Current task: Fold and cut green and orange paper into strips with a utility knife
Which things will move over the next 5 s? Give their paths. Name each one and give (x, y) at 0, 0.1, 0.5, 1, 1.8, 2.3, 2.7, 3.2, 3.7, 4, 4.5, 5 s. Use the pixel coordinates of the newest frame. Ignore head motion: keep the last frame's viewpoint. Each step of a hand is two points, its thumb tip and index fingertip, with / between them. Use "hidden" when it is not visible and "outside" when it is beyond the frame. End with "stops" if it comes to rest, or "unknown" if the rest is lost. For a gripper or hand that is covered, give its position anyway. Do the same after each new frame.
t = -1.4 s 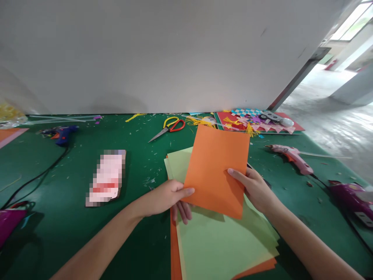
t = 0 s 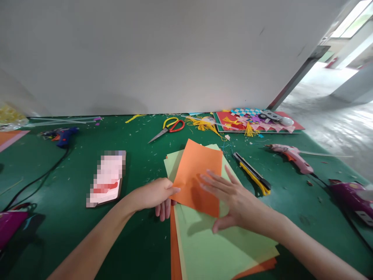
left hand: (185, 188)/(168, 208) (185, 188)/(171, 208) (181, 189)/(168, 204) (180, 190)/(168, 204) (179, 191)/(167, 206) (178, 190)/(167, 206) (179, 191)/(166, 206) (180, 191)/(165, 205) (181, 191)/(166, 205) (179, 190)/(166, 206) (179, 191)/(166, 206) (179, 184)/(168, 197)
right hand: (211, 235)/(198, 185) (202, 246)/(185, 197) unknown

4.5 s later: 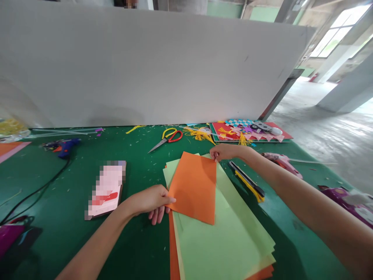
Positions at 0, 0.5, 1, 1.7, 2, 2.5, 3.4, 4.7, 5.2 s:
folded orange paper sheet: (194, 186) (193, 179) (213, 161) (194, 192) (197, 210) (197, 211) (198, 218) stops
left hand: (178, 199)/(166, 215) (178, 193)/(168, 206) (186, 182)/(186, 177) (178, 177)/(181, 170) (187, 190)/(189, 184) (183, 179)/(185, 175) (184, 181)/(185, 183) stops
right hand: (218, 160)/(215, 161) (224, 150)/(223, 153) (227, 163)/(226, 171) (215, 171)/(211, 162) (211, 175)/(223, 186) stops

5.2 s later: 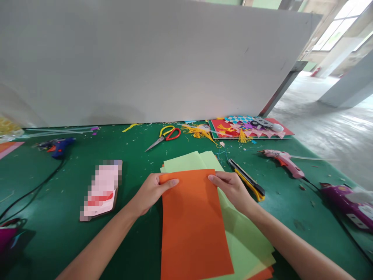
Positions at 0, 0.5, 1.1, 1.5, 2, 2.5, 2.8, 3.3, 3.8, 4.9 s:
right hand: (209, 175)/(223, 186) (211, 173)/(222, 186) (210, 174)/(223, 185) (211, 173)/(222, 185) (212, 172)/(223, 184) (212, 172)/(221, 184) (212, 172)/(219, 185) (214, 168)/(222, 181) (211, 171)/(220, 183) (208, 174)/(219, 183)

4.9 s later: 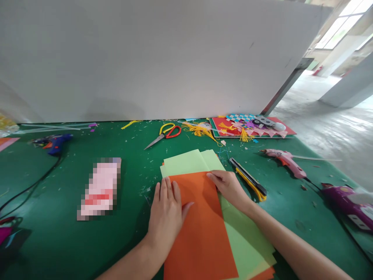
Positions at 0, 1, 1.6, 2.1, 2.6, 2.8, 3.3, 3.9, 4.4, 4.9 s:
folded orange paper sheet: (196, 222) (198, 225) (203, 232) (202, 231) (203, 224) (204, 224) (201, 229) (211, 191) (206, 187) (192, 176)
left hand: (188, 202)/(174, 182) (179, 203)/(179, 186) (172, 260)/(184, 241) unknown
right hand: (209, 174)/(221, 183) (209, 173)/(218, 185) (210, 176)/(218, 187) (210, 176)/(218, 187) (211, 174)/(222, 185) (217, 166)/(214, 179) (221, 167)/(210, 173) (218, 172)/(210, 168) (215, 175)/(206, 174) (209, 175)/(215, 185)

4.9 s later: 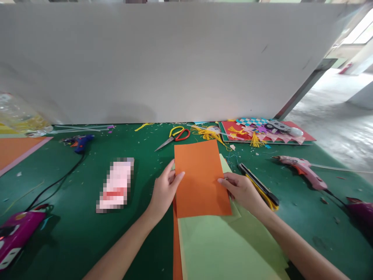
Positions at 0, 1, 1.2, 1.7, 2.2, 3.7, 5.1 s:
folded orange paper sheet: (200, 179) (191, 188) (191, 188) (191, 187) (191, 188) (191, 194) (190, 195)
left hand: (184, 173)/(179, 164) (206, 206)/(208, 192) (206, 206)/(207, 194) (205, 205)/(207, 194) (206, 206)/(208, 193) (207, 215)/(207, 207) (208, 216)/(207, 206)
right hand: (217, 179)/(223, 190) (213, 203)/(205, 198) (217, 212)/(206, 196) (220, 223)/(210, 201) (220, 209)/(220, 216) (208, 175)/(209, 181) unknown

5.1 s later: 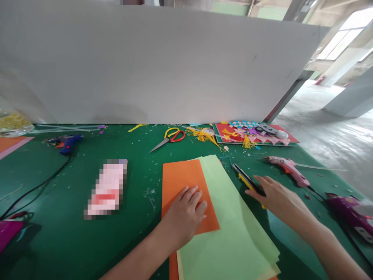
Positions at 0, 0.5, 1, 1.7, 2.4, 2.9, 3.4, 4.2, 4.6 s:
folded orange paper sheet: (186, 196) (184, 189) (184, 188) (185, 188) (184, 187) (184, 187) (181, 183) stops
yellow and black utility knife: hidden (241, 181) (237, 187) (239, 185) (234, 189) (234, 190) (241, 186) (240, 194) (218, 185)
left hand: (204, 215)/(203, 206) (200, 205)/(200, 196) (201, 204)/(201, 195) (200, 204)/(201, 195) (201, 204)/(202, 194) (201, 204)/(202, 195) (197, 198)/(202, 185) (208, 218)/(206, 189) (207, 211)/(205, 191)

